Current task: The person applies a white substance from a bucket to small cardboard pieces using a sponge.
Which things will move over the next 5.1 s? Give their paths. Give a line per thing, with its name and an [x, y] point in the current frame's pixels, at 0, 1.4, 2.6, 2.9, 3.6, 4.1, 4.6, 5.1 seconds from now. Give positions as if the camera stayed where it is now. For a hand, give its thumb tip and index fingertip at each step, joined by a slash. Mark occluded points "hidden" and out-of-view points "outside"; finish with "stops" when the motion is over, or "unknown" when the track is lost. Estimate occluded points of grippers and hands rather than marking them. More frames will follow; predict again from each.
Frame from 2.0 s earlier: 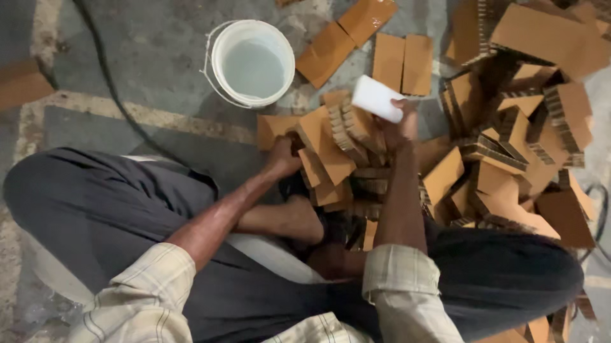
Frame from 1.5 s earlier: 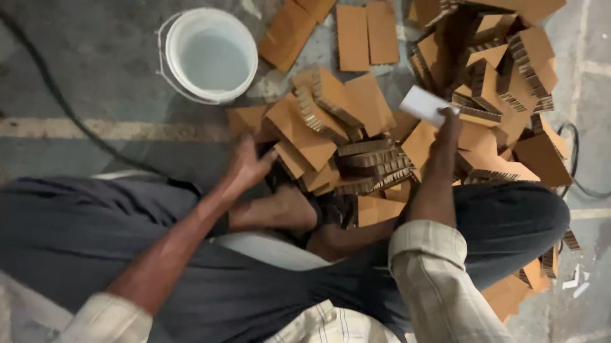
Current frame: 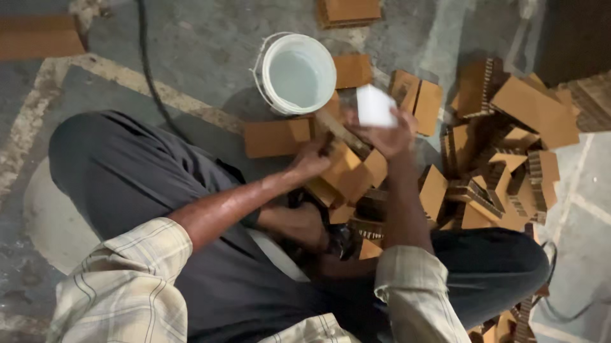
white foam sponge: [376, 107] [309, 54] [291, 44] [276, 18] [273, 17] [293, 40] [295, 30] [313, 60]
brown honeycomb cardboard piece: [342, 133] [223, 8] [243, 39] [248, 45] [250, 47] [251, 44] [253, 39] [248, 41]
left hand: [332, 152]/[335, 138] [212, 31]/outside [235, 68]/outside [241, 71]/outside [247, 69]/outside [241, 73]/outside [239, 67]/outside [236, 65]/outside
right hand: [394, 109]/[366, 94] [315, 71]/[316, 39] [294, 49]/[326, 27] [283, 37]/outside [278, 35]/[322, 14] [297, 50]/[312, 36] [298, 39]/[309, 17] [317, 70]/[328, 55]

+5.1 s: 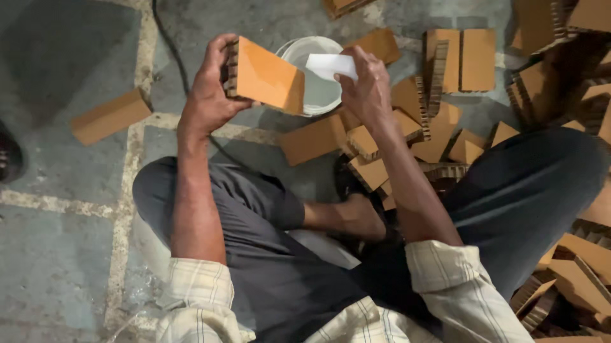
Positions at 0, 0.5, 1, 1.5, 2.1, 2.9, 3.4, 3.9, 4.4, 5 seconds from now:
white foam sponge: [331, 67] [294, 62] [272, 63] [277, 52] [286, 45] [278, 77] [276, 42] [318, 97] [302, 60] [295, 85]
left hand: [262, 102]/[235, 36] [271, 101]/[239, 35] [273, 100]/[238, 38] [269, 100]/[238, 36] [271, 94]/[241, 35] [269, 95]/[239, 36] [270, 95]/[241, 39] [267, 97]/[239, 38] [262, 87]/[230, 34] [251, 89]/[217, 32]
right hand: [338, 74]/[345, 56] [301, 68]/[307, 48] [293, 83]/[285, 57] [290, 66]/[291, 42] [296, 53]/[310, 15] [289, 84]/[299, 60] [294, 49]/[295, 19] [325, 104]/[329, 88] [307, 67]/[315, 47] [304, 94]/[318, 68]

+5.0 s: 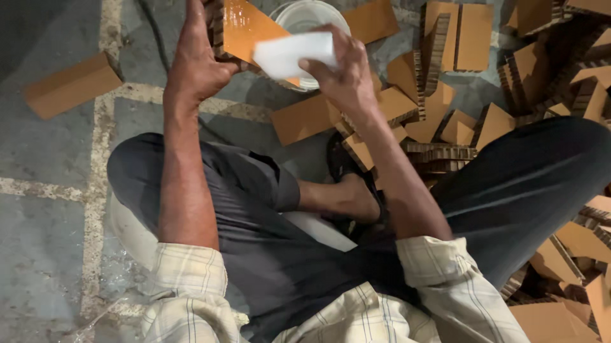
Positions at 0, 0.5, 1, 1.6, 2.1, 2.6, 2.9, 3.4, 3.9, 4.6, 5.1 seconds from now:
white foam sponge: [294, 54] [321, 70] [285, 29] [313, 66] [304, 57] [301, 21] [277, 27] [348, 24] [452, 10] outside outside
brown honeycomb cardboard piece: [252, 36] [254, 36] [259, 41] [257, 36] [254, 34] [255, 43] [264, 52] [251, 32] [341, 5] outside outside
brown honeycomb cardboard piece: [436, 52] [436, 52] [436, 52] [436, 52] [436, 52] [436, 52] [436, 52] [436, 52] [436, 52] [436, 52] [452, 80]
left hand: [245, 58]/outside [247, 57]/outside [247, 55]/outside [243, 53]/outside [251, 54]/outside [251, 59]/outside [253, 58]/outside [243, 56]/outside [327, 24]/outside [417, 10]/outside [435, 91]/[423, 90]
right hand: [304, 65]/[320, 36] [329, 78]/[335, 61] [296, 34]/[305, 6] [323, 71]/[330, 50] [308, 57]/[320, 31] [305, 19]/outside [292, 36]/outside [363, 31]/[389, 12] outside outside outside

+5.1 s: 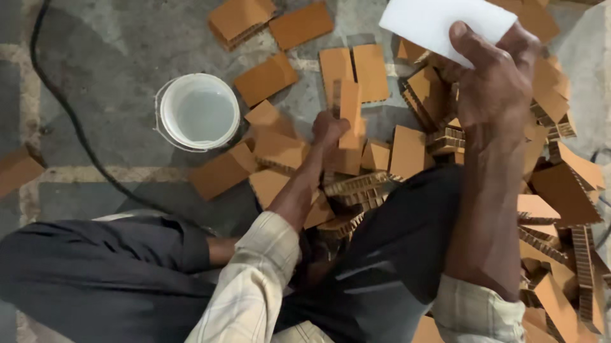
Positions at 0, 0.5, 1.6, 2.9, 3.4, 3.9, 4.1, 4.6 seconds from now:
white foam sponge: [446, 26] [454, 8] [319, 25] [203, 83] [186, 101] [189, 103] [195, 105] [198, 86]
brown honeycomb cardboard piece: [347, 112] [342, 75] [360, 126] [27, 98] [24, 99] [11, 115] [41, 120] [48, 123]
left hand: [342, 123]/[333, 122] [337, 81]/[334, 81] [358, 144]/[359, 135] [97, 108]/[56, 87] [96, 115]/[68, 102] [89, 131]/[16, 98] [88, 135]/[23, 91] [94, 144]/[31, 82]
right hand: [458, 30]/[484, 14] [466, 11]/[472, 7] [333, 46]/[356, 30] [208, 95]/[218, 68] [193, 105]/[182, 87] [188, 107]/[193, 82] [198, 107]/[206, 84] [202, 91]/[208, 84]

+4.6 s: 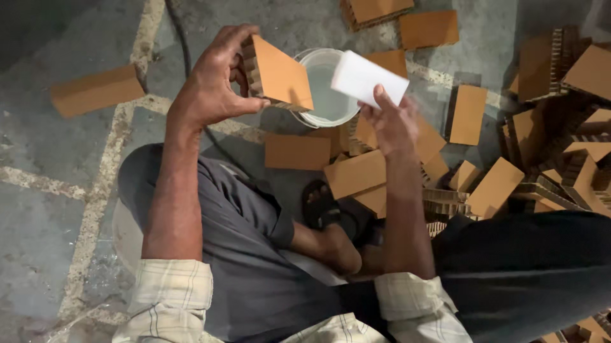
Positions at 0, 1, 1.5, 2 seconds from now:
white foam sponge: [368, 80] [320, 65] [339, 69] [325, 70]
left hand: [266, 100]/[257, 28] [262, 105]/[260, 42] [262, 105]/[253, 47] [261, 104]/[250, 44]
right hand: [376, 87]/[373, 81] [319, 71]/[346, 52] [339, 74]/[353, 69] [327, 71]/[343, 45]

